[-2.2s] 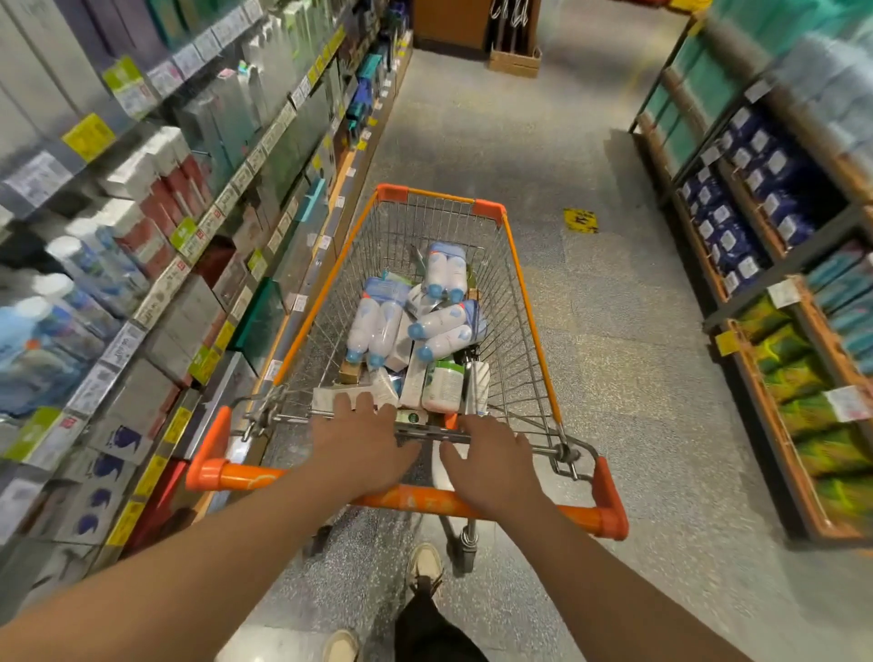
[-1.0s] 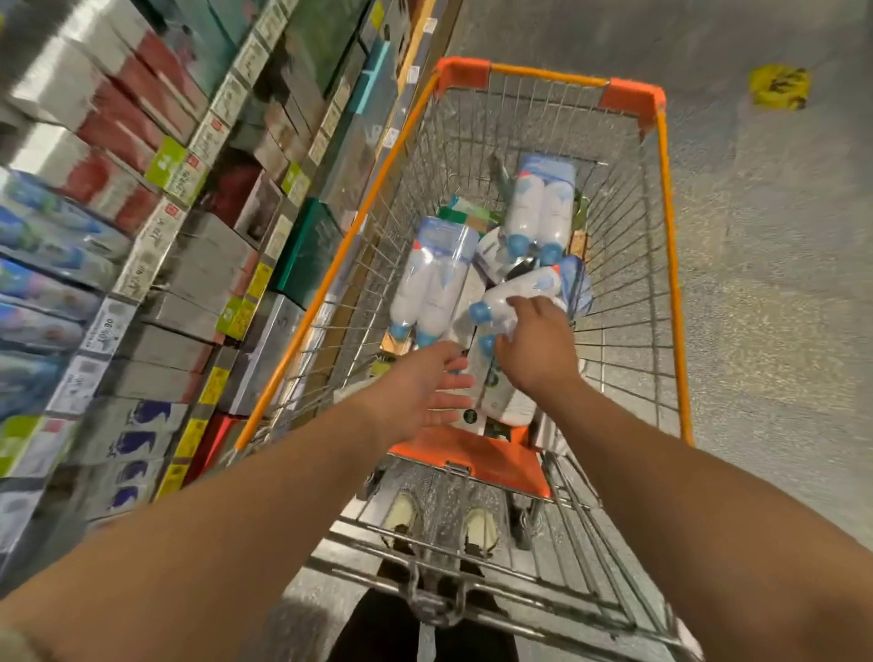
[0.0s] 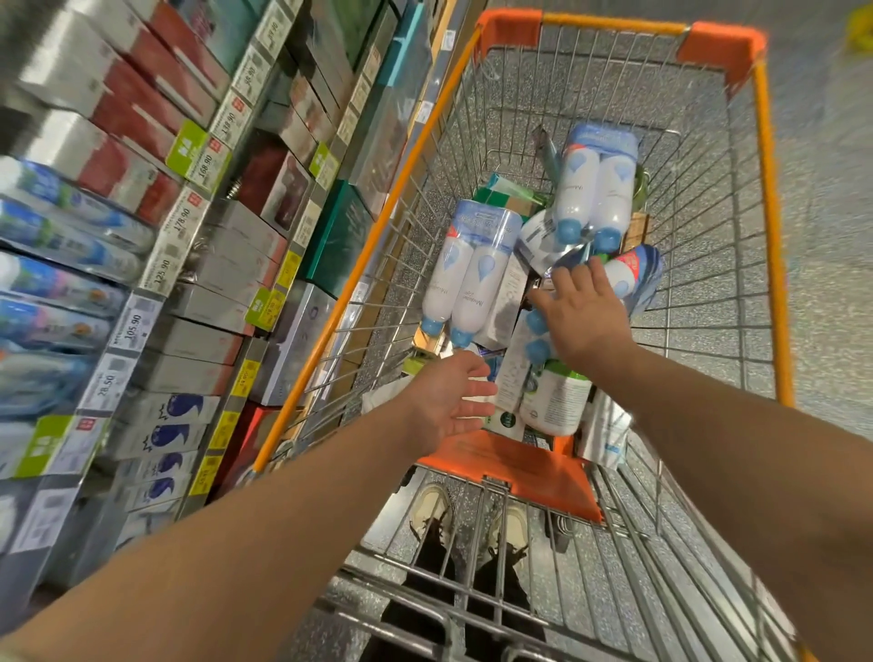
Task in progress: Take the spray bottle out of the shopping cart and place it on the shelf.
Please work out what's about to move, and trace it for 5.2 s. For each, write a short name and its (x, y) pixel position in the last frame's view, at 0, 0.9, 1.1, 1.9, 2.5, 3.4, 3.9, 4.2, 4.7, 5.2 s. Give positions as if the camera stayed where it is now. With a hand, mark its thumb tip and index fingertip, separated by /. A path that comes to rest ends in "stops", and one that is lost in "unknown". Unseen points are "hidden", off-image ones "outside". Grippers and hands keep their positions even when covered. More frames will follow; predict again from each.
twin pack of white spray bottles with blue caps: (606, 289) (525, 312) (521, 302) outside hidden hidden hidden hidden hidden hidden
left hand: (478, 361)/(491, 373) (525, 300)/(478, 272) (529, 292)/(479, 220) unknown
right hand: (557, 329)/(542, 294) (533, 319)/(554, 286) (514, 285)/(558, 238) unknown

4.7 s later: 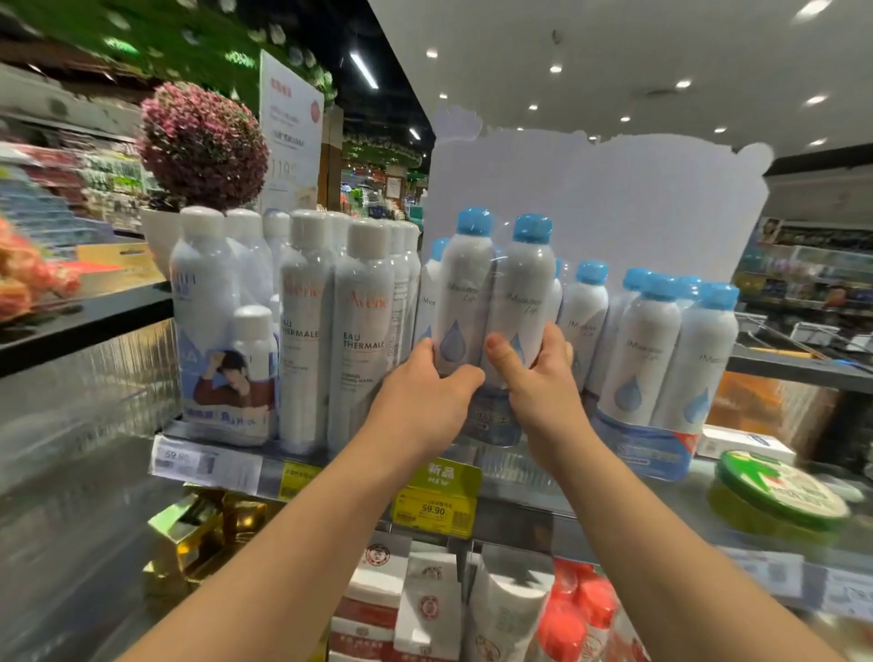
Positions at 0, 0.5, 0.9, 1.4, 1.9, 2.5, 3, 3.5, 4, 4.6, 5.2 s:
twin pack of white spray bottles with blue caps: (491, 321) (466, 335) (465, 342) (463, 339) (461, 339) (459, 340) (455, 341) (455, 341) hidden hidden hidden
left hand: (480, 367)/(473, 358) (478, 372)/(434, 360) (473, 385)/(416, 348) (482, 385)/(423, 343) (482, 385)/(429, 341) (474, 384)/(428, 340) (487, 386)/(467, 337) (639, 554)/(665, 522) unknown
right hand: (490, 334)/(507, 325) (471, 354)/(491, 340) (452, 402)/(488, 352) (453, 406)/(471, 367) (466, 403)/(475, 372) (461, 392)/(481, 375) (519, 390)/(528, 370) (744, 607)/(734, 564) unknown

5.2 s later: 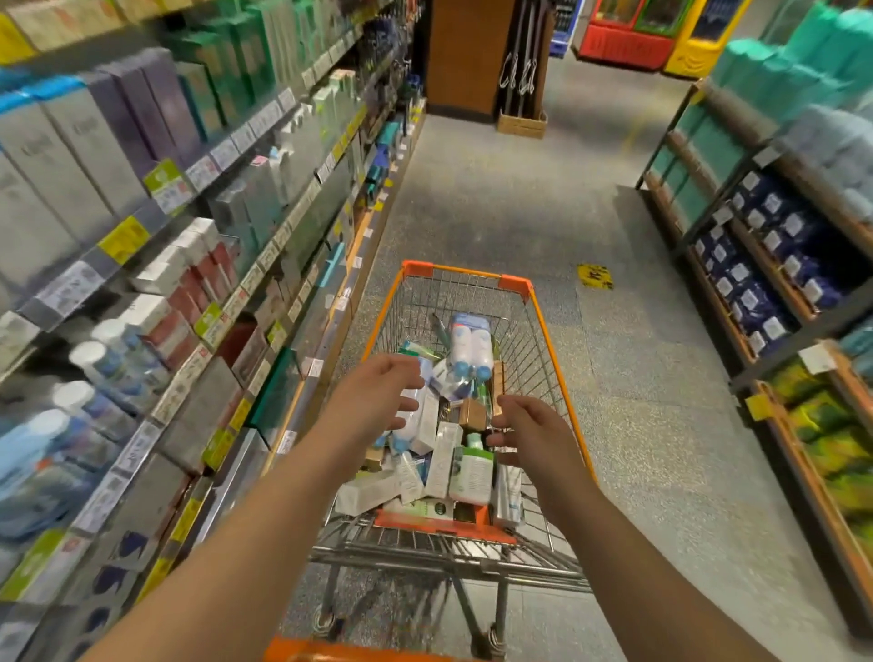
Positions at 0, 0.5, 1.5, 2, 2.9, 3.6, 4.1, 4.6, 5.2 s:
twin pack of white spray bottles with blue caps: (471, 345) (471, 345) (471, 341) (475, 352) (453, 367) (461, 300) (439, 256) (250, 231) hidden
left hand: (418, 370)/(423, 364) (457, 347)/(457, 353) (432, 393)/(438, 396) (438, 372)/(441, 377) (484, 361)/(467, 301) (489, 255)/(446, 217) (470, 174)/(415, 157) (155, 153)/(183, 186) unknown
right hand: (503, 401)/(494, 401) (502, 369)/(494, 373) (478, 358)/(471, 364) (487, 368)/(482, 376) (469, 317)/(467, 290) (536, 242)/(475, 257) (505, 241)/(455, 266) (329, 178)/(271, 237) unknown

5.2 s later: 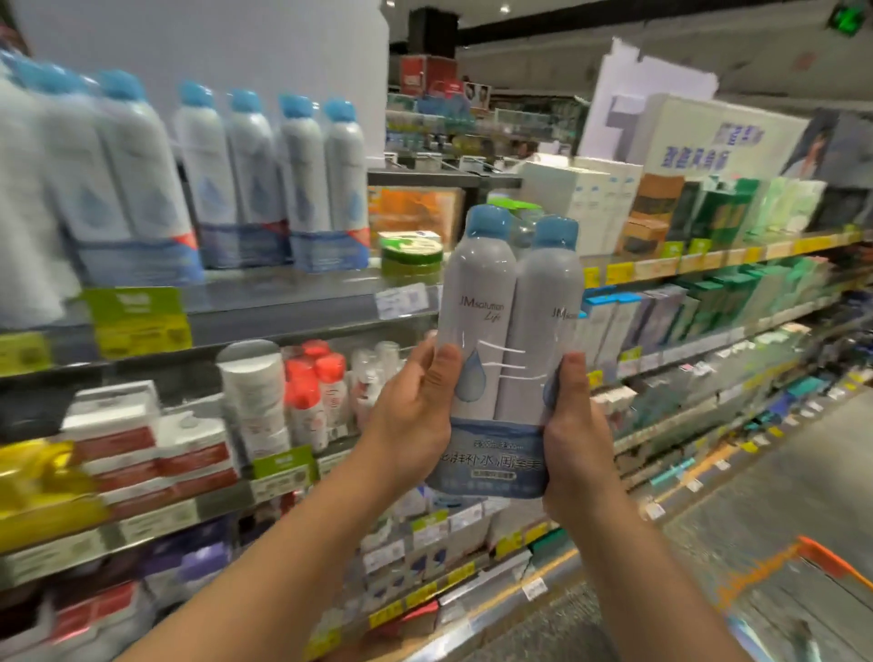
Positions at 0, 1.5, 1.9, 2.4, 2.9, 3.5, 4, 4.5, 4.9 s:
twin pack of white spray bottles with blue caps: (505, 355) (239, 157) (245, 178) (247, 190) (247, 193) (240, 184) stops
left hand: (454, 340)/(475, 352) (230, 192)/(209, 153) (229, 211)/(203, 179) (229, 218)/(202, 191) (213, 221)/(181, 174) (242, 223)/(226, 208) (240, 242)/(229, 213) (237, 242)/(216, 205) (248, 249)/(214, 206)
right hand: (566, 356)/(511, 359) (256, 185)/(268, 156) (254, 220)/(262, 190) (256, 231)/(263, 196) (266, 228)/(285, 190) (266, 236)/(291, 193) (269, 247)/(262, 224) (267, 245)/(262, 208) (268, 243)/(261, 207)

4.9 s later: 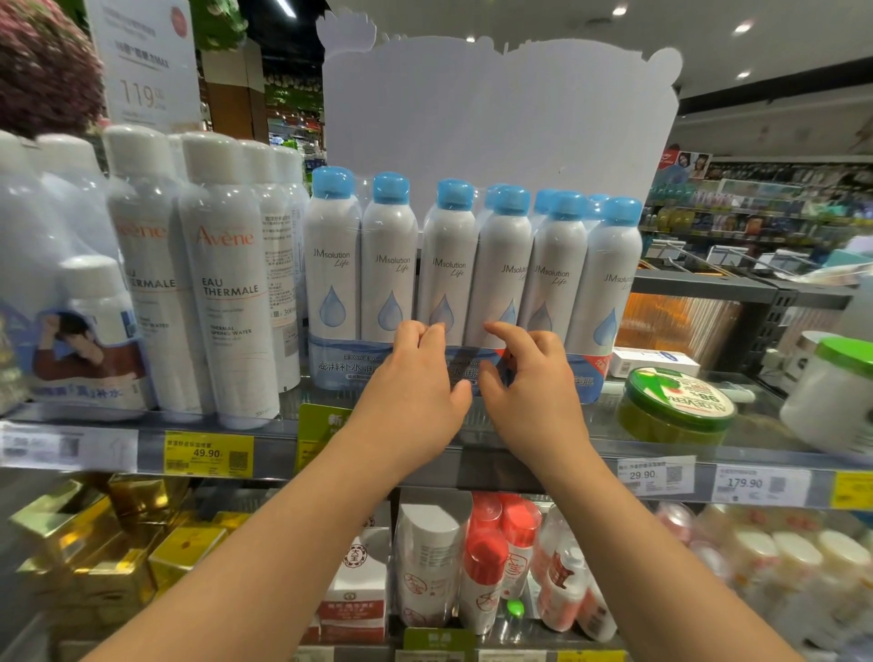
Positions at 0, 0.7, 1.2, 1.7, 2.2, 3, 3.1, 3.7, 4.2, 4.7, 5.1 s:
left hand: (468, 373)/(441, 314) (479, 369)/(457, 320) (514, 403)/(509, 367) (566, 540)/(572, 504) outside unknown
right hand: (488, 363)/(490, 318) (498, 358)/(501, 320) (552, 408)/(540, 384) (619, 571)/(603, 536) outside unknown

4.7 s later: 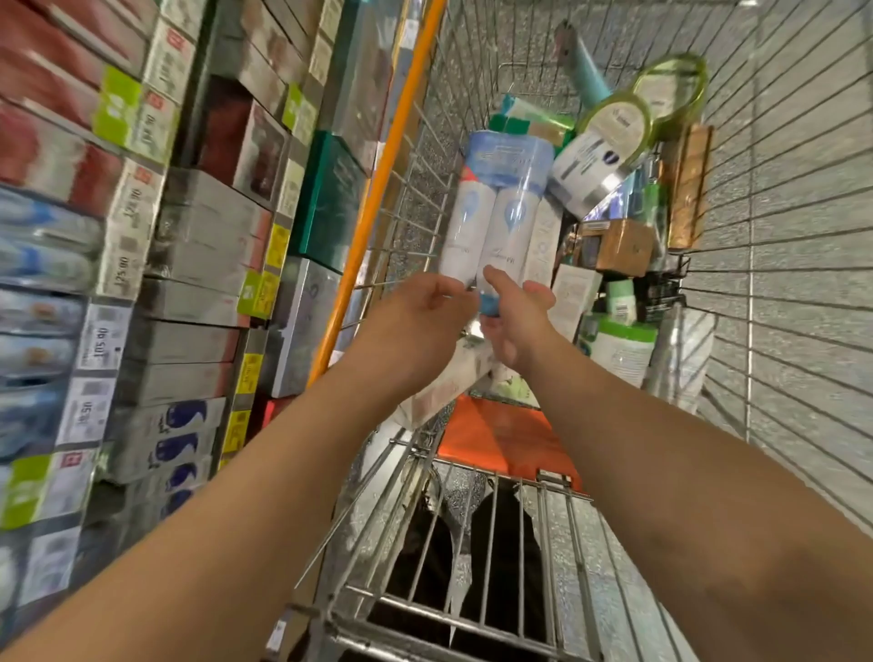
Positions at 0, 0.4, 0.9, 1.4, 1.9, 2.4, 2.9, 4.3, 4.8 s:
twin pack of white spray bottles with blue caps: (494, 216) (494, 196) (566, 284) hidden hidden hidden hidden hidden hidden
left hand: (471, 288)/(472, 293) (481, 283)/(479, 287) (534, 216)/(542, 213) outside/(758, 105) unknown
right hand: (482, 272)/(509, 284) (490, 232)/(496, 250) (565, 283)/(597, 277) (697, 250)/(850, 133) unknown

